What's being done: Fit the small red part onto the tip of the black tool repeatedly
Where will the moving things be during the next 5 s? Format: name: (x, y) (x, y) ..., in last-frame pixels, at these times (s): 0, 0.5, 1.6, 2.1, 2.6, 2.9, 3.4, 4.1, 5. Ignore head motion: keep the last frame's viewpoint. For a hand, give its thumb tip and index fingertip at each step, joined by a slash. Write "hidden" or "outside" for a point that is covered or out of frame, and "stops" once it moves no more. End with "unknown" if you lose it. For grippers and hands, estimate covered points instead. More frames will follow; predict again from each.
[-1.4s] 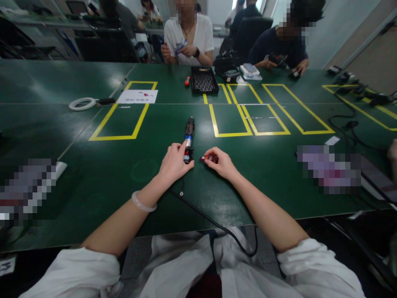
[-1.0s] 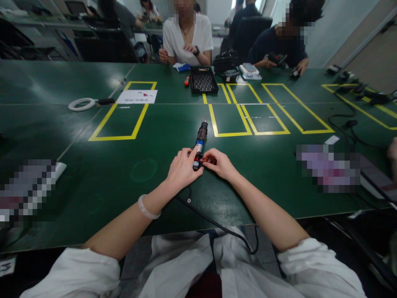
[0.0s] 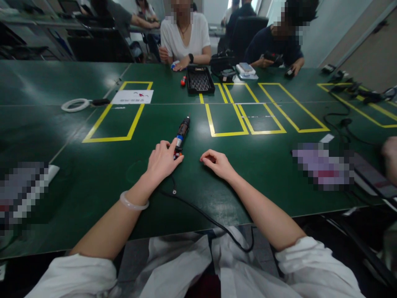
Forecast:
black corded electric screwdriver: (181, 137) (117, 129) (107, 130) stops
small red part: (177, 155) (114, 145) hidden (191, 158) (197, 161) stops
left hand: (182, 156)/(177, 140) (123, 144)/(110, 137) (108, 139)/(101, 139) (195, 157)/(193, 155) (196, 156)/(197, 163) (199, 163)/(197, 163) (199, 164)/(197, 161) (198, 165)/(195, 160) (129, 138)/(113, 132)
right hand: (203, 160)/(201, 161) (202, 160)/(201, 162) (202, 161)/(200, 163) (200, 162)/(199, 158) stops

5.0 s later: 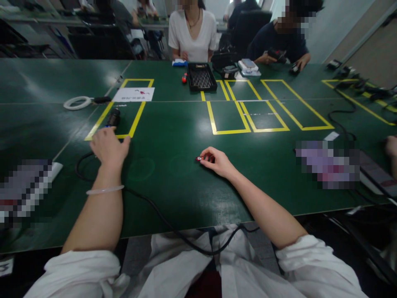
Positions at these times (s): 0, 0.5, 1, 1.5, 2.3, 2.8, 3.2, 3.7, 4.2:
black corded electric screwdriver: (111, 125) (112, 129) (158, 129) (202, 143) (202, 142) (195, 138) (149, 129) (116, 127) (115, 127)
small red part: (198, 159) (199, 158) (200, 156) (203, 159) (202, 159) (190, 155) (145, 143) (114, 141) (111, 138)
left hand: (130, 136)/(115, 129) (125, 147)/(111, 140) (168, 150)/(157, 138) (201, 166)/(198, 148) (204, 165)/(198, 145) (193, 157)/(189, 140) (152, 144)/(141, 133) (122, 142)/(109, 135) (117, 138)/(110, 140)

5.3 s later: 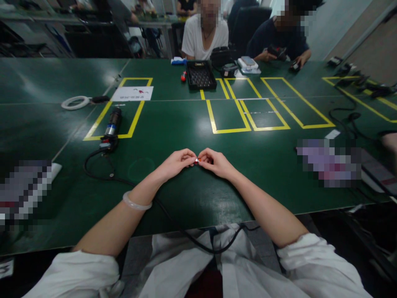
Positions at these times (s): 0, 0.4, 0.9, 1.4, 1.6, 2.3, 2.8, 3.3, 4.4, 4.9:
black corded electric screwdriver: (112, 128) (112, 128) (112, 128) (112, 128) (112, 128) (112, 128) (112, 128) (112, 128) (120, 128) (179, 137)
left hand: (199, 160)/(197, 160) (200, 163)/(198, 159) (199, 162)/(197, 160) (198, 163)/(197, 159) (198, 164)/(198, 158) (199, 161)/(200, 160) (201, 163)/(200, 158) (200, 161)/(200, 159) (131, 148)/(115, 138) (181, 160)/(174, 143)

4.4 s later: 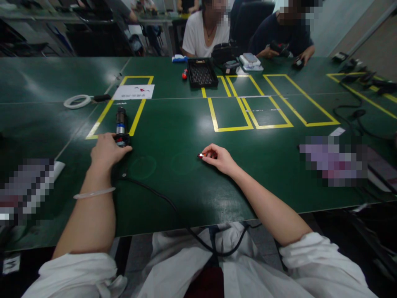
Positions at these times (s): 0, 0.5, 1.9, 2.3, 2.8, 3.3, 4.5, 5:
black corded electric screwdriver: (121, 127) (180, 135) (202, 141) (188, 135) (119, 124) (112, 124) (109, 128) (109, 128)
small red part: (201, 156) (200, 156) (202, 160) (181, 154) (117, 141) (110, 142) (184, 151) (199, 159)
left hand: (133, 147)/(117, 136) (182, 158)/(176, 141) (202, 162)/(197, 144) (186, 155)/(179, 138) (126, 139)/(112, 134) (117, 141)/(102, 134) (185, 149)/(185, 146) (198, 155)/(199, 158)

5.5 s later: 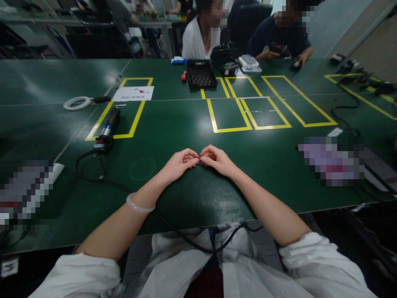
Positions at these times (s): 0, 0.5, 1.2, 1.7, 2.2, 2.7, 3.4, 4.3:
black corded electric screwdriver: (109, 129) (109, 129) (109, 129) (109, 129) (109, 128) (126, 128) (197, 142) (201, 141)
left hand: (201, 161)/(199, 159) (201, 162)/(198, 159) (199, 162)/(199, 159) (179, 148)/(175, 142) (120, 147)/(102, 141) (140, 146)/(123, 138) (198, 165)/(193, 147) (203, 160)/(198, 144)

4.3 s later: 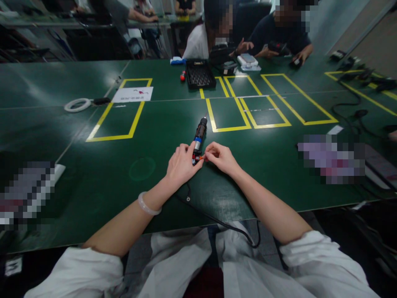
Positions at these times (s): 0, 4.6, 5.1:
black corded electric screwdriver: (198, 141) (107, 127) (140, 128)
small red part: (200, 157) (105, 144) (140, 144)
left hand: (202, 160)/(196, 143) (109, 143)/(98, 134) (143, 150)/(136, 138)

